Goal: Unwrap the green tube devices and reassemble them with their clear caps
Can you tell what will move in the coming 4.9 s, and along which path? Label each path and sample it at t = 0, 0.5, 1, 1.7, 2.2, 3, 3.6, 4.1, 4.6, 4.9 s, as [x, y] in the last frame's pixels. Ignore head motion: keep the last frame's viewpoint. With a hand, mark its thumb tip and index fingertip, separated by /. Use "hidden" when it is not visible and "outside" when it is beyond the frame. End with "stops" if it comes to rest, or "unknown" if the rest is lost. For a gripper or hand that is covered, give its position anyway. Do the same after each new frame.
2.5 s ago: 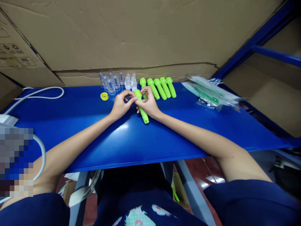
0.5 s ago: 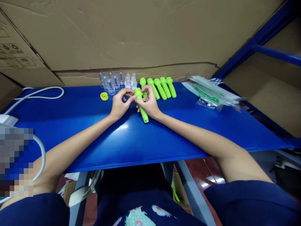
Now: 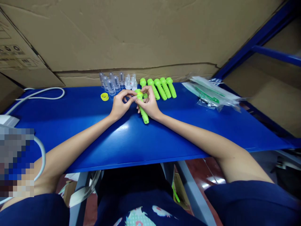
green tube device: [142, 106] [142, 107] [139, 103] [140, 102] [140, 95] [140, 99] stops
left hand: [136, 97]/[137, 95] [136, 98]/[137, 96] [134, 95]/[132, 91] [136, 95]/[131, 91] [133, 92]/[131, 88] [137, 96]/[135, 89] [135, 97]/[135, 90] [134, 98]/[136, 90] [132, 99]/[138, 91] [132, 99]/[138, 92]
right hand: [132, 97]/[142, 92] [133, 97]/[142, 92] [135, 94]/[140, 91] [132, 100]/[139, 90] [136, 95]/[134, 87] [138, 93]/[136, 98] stops

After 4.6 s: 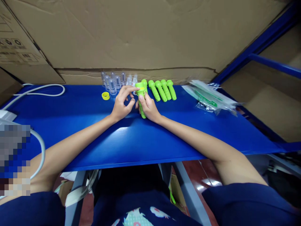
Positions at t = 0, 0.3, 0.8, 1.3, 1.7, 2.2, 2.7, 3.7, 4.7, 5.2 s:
yellow ring: [140, 89] [141, 89] [140, 89] [142, 89] [141, 91] [143, 89] [139, 91] [138, 92] [139, 91] [144, 99]
left hand: [133, 99]/[139, 92] [133, 99]/[139, 93] [132, 101]/[137, 90] [133, 102]/[138, 90] [130, 102]/[137, 91] [132, 104]/[140, 91] [132, 101]/[135, 94] [136, 93]/[132, 94] [131, 95]/[123, 71] [139, 104]/[141, 87]
right hand: [139, 95]/[137, 98] [139, 95]/[137, 98] [136, 96]/[137, 98] [134, 99]/[135, 95] [134, 100]/[135, 97] [135, 98]/[136, 94] [133, 101]/[135, 99] [133, 103]/[134, 102] [132, 102]/[134, 98] [137, 103]/[136, 92]

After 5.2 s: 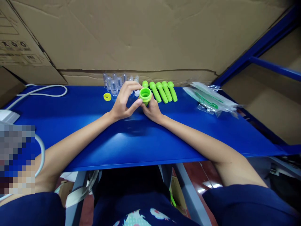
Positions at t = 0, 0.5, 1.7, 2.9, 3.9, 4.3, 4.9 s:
green tube device: [146, 98] [149, 102] [148, 103] [135, 96] [155, 89] [150, 92] [148, 91]
yellow ring: [146, 100] [148, 97] [146, 100] [133, 86] hidden hidden hidden
left hand: [141, 105]/[143, 88] [148, 115]/[144, 97] [149, 111]/[148, 99] [129, 92]/[128, 78] [116, 78]/[115, 80] [104, 76]/[105, 77] [107, 88]/[105, 87]
right hand: [138, 104]/[137, 93] [141, 103]/[141, 90] [138, 105]/[136, 94] [134, 104]/[136, 93] [154, 91]/[155, 85] [150, 94]/[150, 91] [151, 98]/[151, 94]

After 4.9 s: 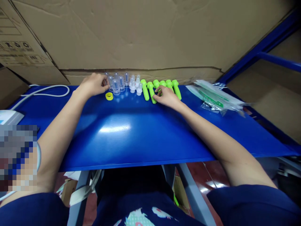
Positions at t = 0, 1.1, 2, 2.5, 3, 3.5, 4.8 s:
green tube device: [157, 85] [158, 89] [158, 68] [138, 88] [137, 89] [137, 89] [138, 95]
yellow ring: [109, 95] hidden [118, 82] [120, 85] [124, 86] [125, 82] [127, 85]
right hand: [154, 97]/[154, 93] [158, 94]/[160, 88] [158, 81]/[159, 67] [150, 92]/[143, 85] [149, 94]/[142, 85] [147, 96]/[141, 87] [142, 102]/[138, 92]

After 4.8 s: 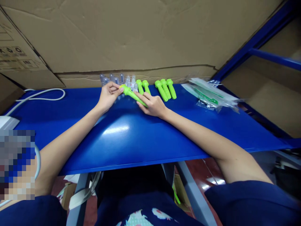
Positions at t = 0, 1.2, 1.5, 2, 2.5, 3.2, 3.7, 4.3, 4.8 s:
green tube device: [134, 95] [137, 106] [141, 109] stops
yellow ring: [122, 87] [132, 90] [136, 93] [136, 91] [136, 91] [137, 92] [136, 93] stops
left hand: [126, 89]/[120, 89] [137, 101]/[133, 90] [138, 102]/[136, 93] [136, 100]/[135, 92] [137, 99]/[134, 93] [138, 97]/[134, 95] [137, 97]/[133, 95] [138, 98]/[131, 93] [137, 98]/[133, 95]
right hand: [138, 103]/[134, 92] [132, 104]/[135, 82] [132, 106]/[132, 87] [133, 104]/[134, 89] [133, 103]/[136, 89] [132, 104]/[140, 95] [132, 103]/[141, 97] [133, 102]/[141, 95] [133, 102]/[140, 94]

